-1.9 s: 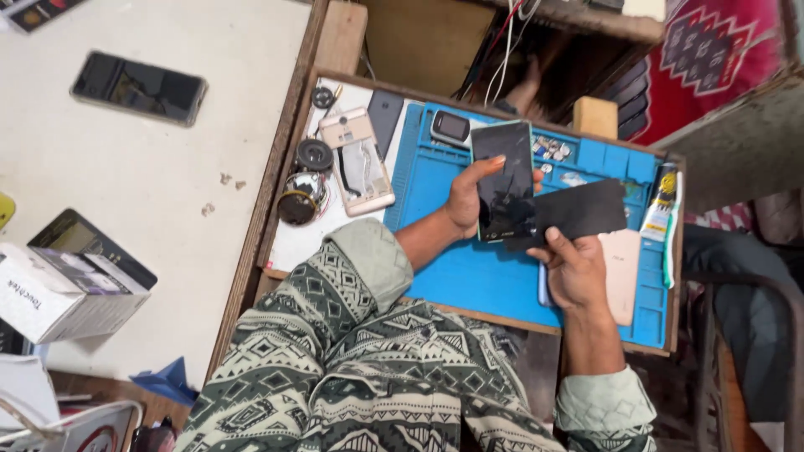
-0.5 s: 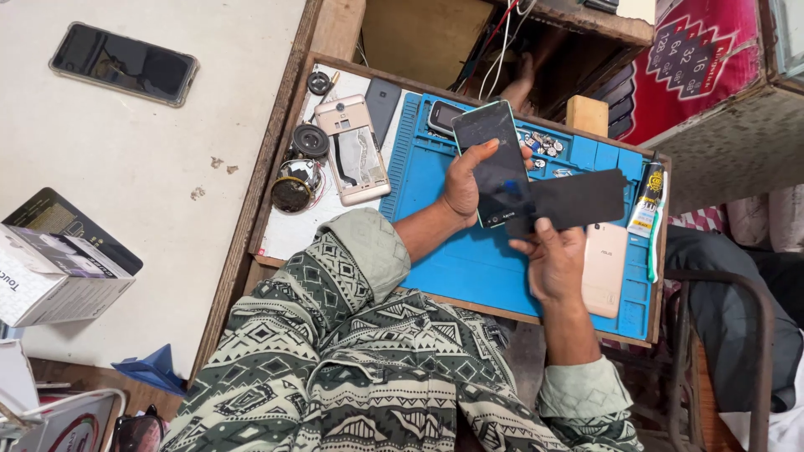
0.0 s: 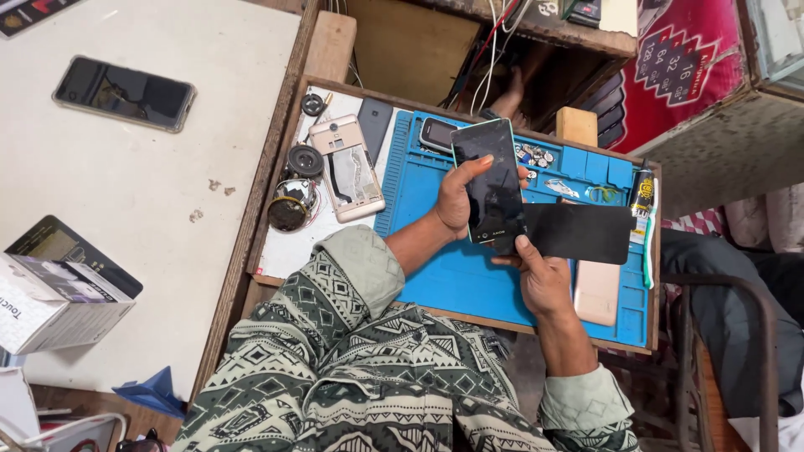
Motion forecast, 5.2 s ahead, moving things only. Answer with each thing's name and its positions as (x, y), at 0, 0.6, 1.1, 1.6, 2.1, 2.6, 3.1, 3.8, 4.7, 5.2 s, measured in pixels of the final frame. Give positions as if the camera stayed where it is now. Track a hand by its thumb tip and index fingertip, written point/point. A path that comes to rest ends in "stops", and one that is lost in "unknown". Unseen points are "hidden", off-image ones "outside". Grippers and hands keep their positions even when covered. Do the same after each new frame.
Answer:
cracked black smartphone with mint-green edge: (490, 182) (486, 178) (480, 172) (487, 178) (490, 182) (486, 186) (488, 187) (474, 174) (431, 148) (437, 150)
thin black plastic sheet: (572, 232) (568, 242) (558, 241) (570, 242) (569, 243) (559, 213) (560, 220) (546, 222) (522, 184) (528, 189)
left hand: (485, 157)/(517, 165) (482, 156)/(512, 158) (473, 154)/(510, 157) (474, 158)/(505, 160) (477, 162)/(507, 164) (475, 167)/(488, 169) (492, 189)/(510, 174) (477, 183)/(501, 166) (411, 141)/(440, 128) (422, 143)/(459, 130)
right hand: (523, 236)/(509, 227) (523, 240)/(510, 232) (521, 238)/(511, 228) (514, 239)/(504, 236) (514, 244)/(502, 240) (516, 236)/(503, 237) (512, 236)/(511, 229) (507, 239)/(496, 241) (490, 254)/(484, 255) (547, 247)/(543, 234)

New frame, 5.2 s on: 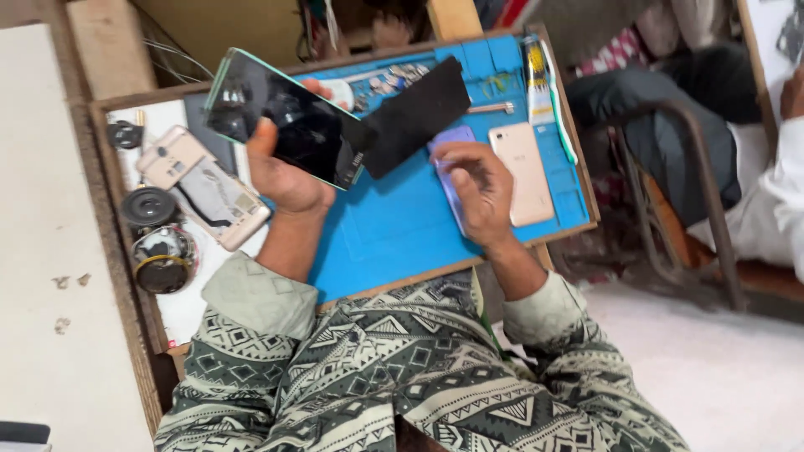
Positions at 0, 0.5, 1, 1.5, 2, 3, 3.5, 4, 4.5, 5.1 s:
cracked black smartphone with mint-green edge: (289, 119) (295, 123) (339, 134) (354, 137) (366, 139) (353, 140) (359, 136) (314, 123) (346, 128) (345, 129)
thin black plastic sheet: (412, 117) (411, 116) (465, 154) (464, 154) (462, 145) (442, 124) (443, 115) (404, 97) (438, 119) (432, 122)
left hand: (264, 121)/(303, 82) (259, 117)/(293, 82) (316, 131)/(362, 106) (333, 120)/(381, 112) (343, 119)/(386, 107) (327, 124)/(363, 111) (330, 117)/(368, 104) (285, 99)/(325, 76) (321, 109)/(365, 94) (332, 106)/(359, 93)
right hand: (459, 171)/(452, 156) (507, 135)/(527, 101) (420, 167)/(425, 138) (419, 188)/(426, 140) (426, 195)/(431, 145) (397, 178)/(395, 182) (402, 169)/(400, 184) (415, 165)/(415, 178) (409, 168)/(399, 169) (408, 168)/(400, 167)

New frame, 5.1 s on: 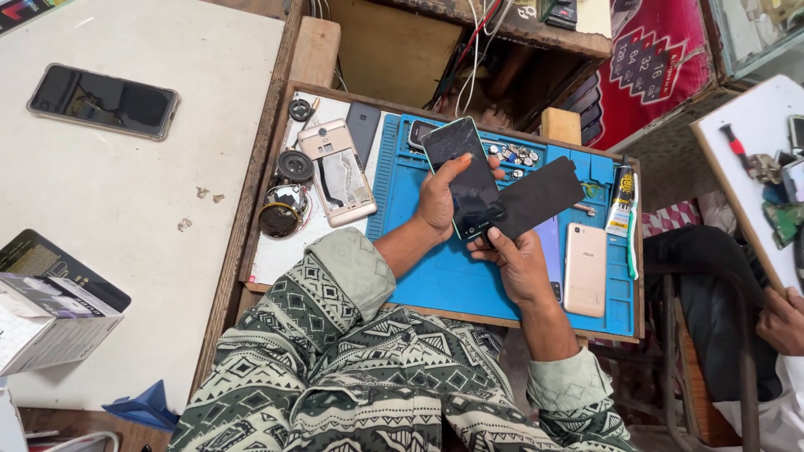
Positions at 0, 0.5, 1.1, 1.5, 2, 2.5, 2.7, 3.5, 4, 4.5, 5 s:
cracked black smartphone with mint-green edge: (464, 177) (440, 166) (440, 169) (436, 170) (441, 177) (444, 183) (445, 180) (444, 178) (442, 175) stops
thin black plastic sheet: (529, 201) (511, 192) (513, 199) (506, 199) (509, 198) (510, 199) (508, 199) (517, 197) (517, 201) (514, 206) (500, 201)
left hand: (464, 156)/(486, 156) (443, 147)/(464, 144) (436, 144)/(468, 148) (432, 151)/(461, 149) (433, 154)/(463, 156) (430, 160)/(464, 166) (432, 158)/(464, 162) (431, 146)/(466, 153) (439, 147)/(467, 163) (440, 143)/(466, 161) (436, 138)/(464, 160)
right hand: (493, 228)/(485, 226) (491, 219)/(486, 213) (477, 224)/(471, 219) (473, 227)/(464, 234) (469, 228)/(465, 237) (468, 229)/(462, 241) (470, 228)/(462, 238) (468, 233)/(459, 245) (470, 244)/(458, 249) (469, 245)/(460, 248) (471, 237)/(462, 243)

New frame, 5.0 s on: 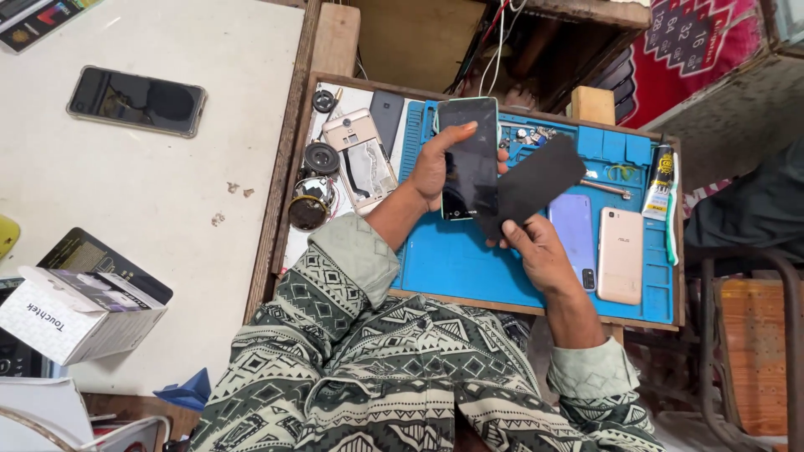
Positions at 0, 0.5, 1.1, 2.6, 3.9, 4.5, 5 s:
thin black plastic sheet: (534, 186) (538, 183) (533, 174) (534, 178) (532, 167) (538, 178) (538, 180)
left hand: (468, 123)/(497, 144) (478, 136)/(507, 158) (466, 126)/(496, 138) (472, 144)/(499, 149) (470, 137)/(502, 144) (473, 140)/(504, 149) (470, 139)/(500, 144)
right hand: (504, 223)/(494, 229) (502, 219)/(493, 222) (515, 213)/(516, 222) (507, 219)/(510, 223) (520, 209)/(520, 219) (508, 221)/(512, 222) (509, 220)/(512, 218)

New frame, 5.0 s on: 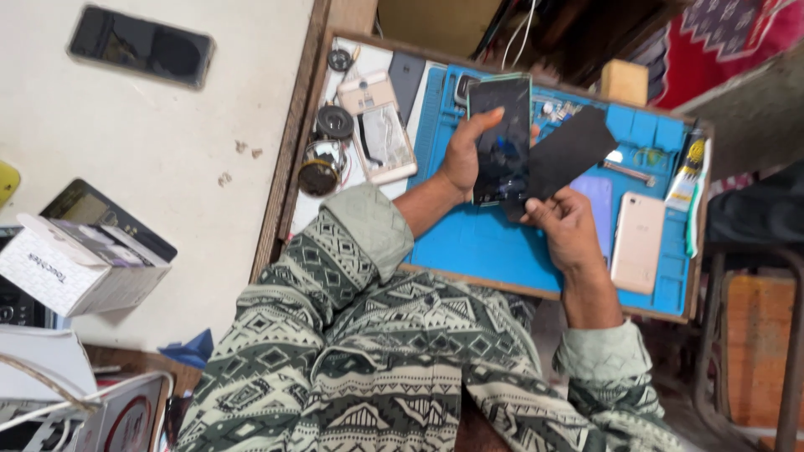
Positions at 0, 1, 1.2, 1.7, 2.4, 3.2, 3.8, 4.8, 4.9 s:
cracked black smartphone with mint-green edge: (500, 139) (502, 143) (501, 144) (503, 147) (505, 143) (509, 143) (516, 148) (501, 139) (498, 137)
thin black plastic sheet: (562, 158) (571, 154) (570, 153) (572, 155) (572, 147) (575, 165) (572, 191) (582, 179) (576, 181)
left hand: (496, 109)/(527, 117) (498, 118)/(525, 112) (496, 118)/(526, 114) (492, 121)/(516, 125) (493, 118)/(522, 118) (501, 110)/(535, 114) (515, 122)/(549, 136) (471, 106)/(519, 116) (464, 106)/(512, 111)
right hand: (526, 198)/(530, 197) (532, 200)/(533, 204) (531, 198)/(533, 202) (532, 197)/(535, 202) (538, 190)/(534, 191) (575, 183)/(566, 178) (616, 185)/(611, 180) (546, 195)/(534, 186) (544, 196)/(531, 189)

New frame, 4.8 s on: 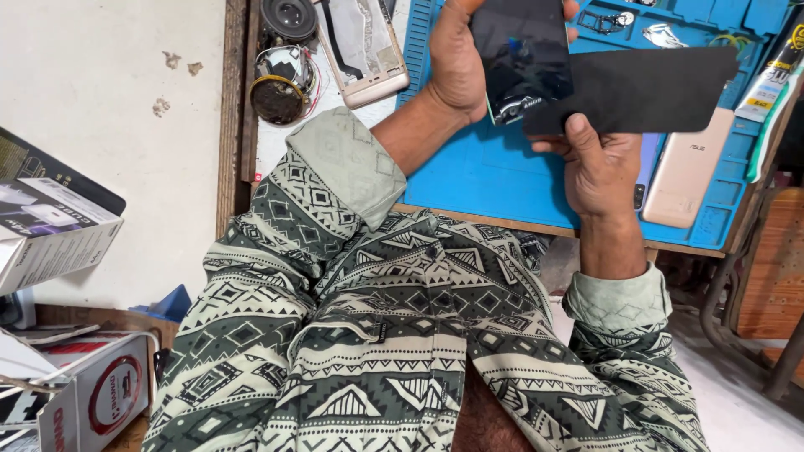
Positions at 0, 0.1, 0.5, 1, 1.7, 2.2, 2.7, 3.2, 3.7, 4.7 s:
cracked black smartphone with mint-green edge: (521, 35) (517, 31) (516, 26) (524, 42) (523, 41) (521, 31) (517, 39) (505, 38) (509, 24) (515, 29)
thin black plastic sheet: (631, 92) (621, 94) (619, 102) (633, 93) (628, 98) (618, 87) (612, 96) (604, 98) (602, 78) (616, 74)
left hand: outside outside outside outside/(554, 9) (519, 11)/(571, 11) outside outside/(562, 1) (493, 22)/(550, 12) (490, 2)/outside outside
right hand: (577, 116)/(562, 101) (574, 117)/(557, 105) (570, 119)/(553, 110) (568, 113)/(561, 86) (559, 115)/(547, 108) (559, 119)/(535, 121) (542, 123)/(536, 109) (535, 125)/(526, 118) (537, 117)/(515, 125) (542, 121)/(533, 118)

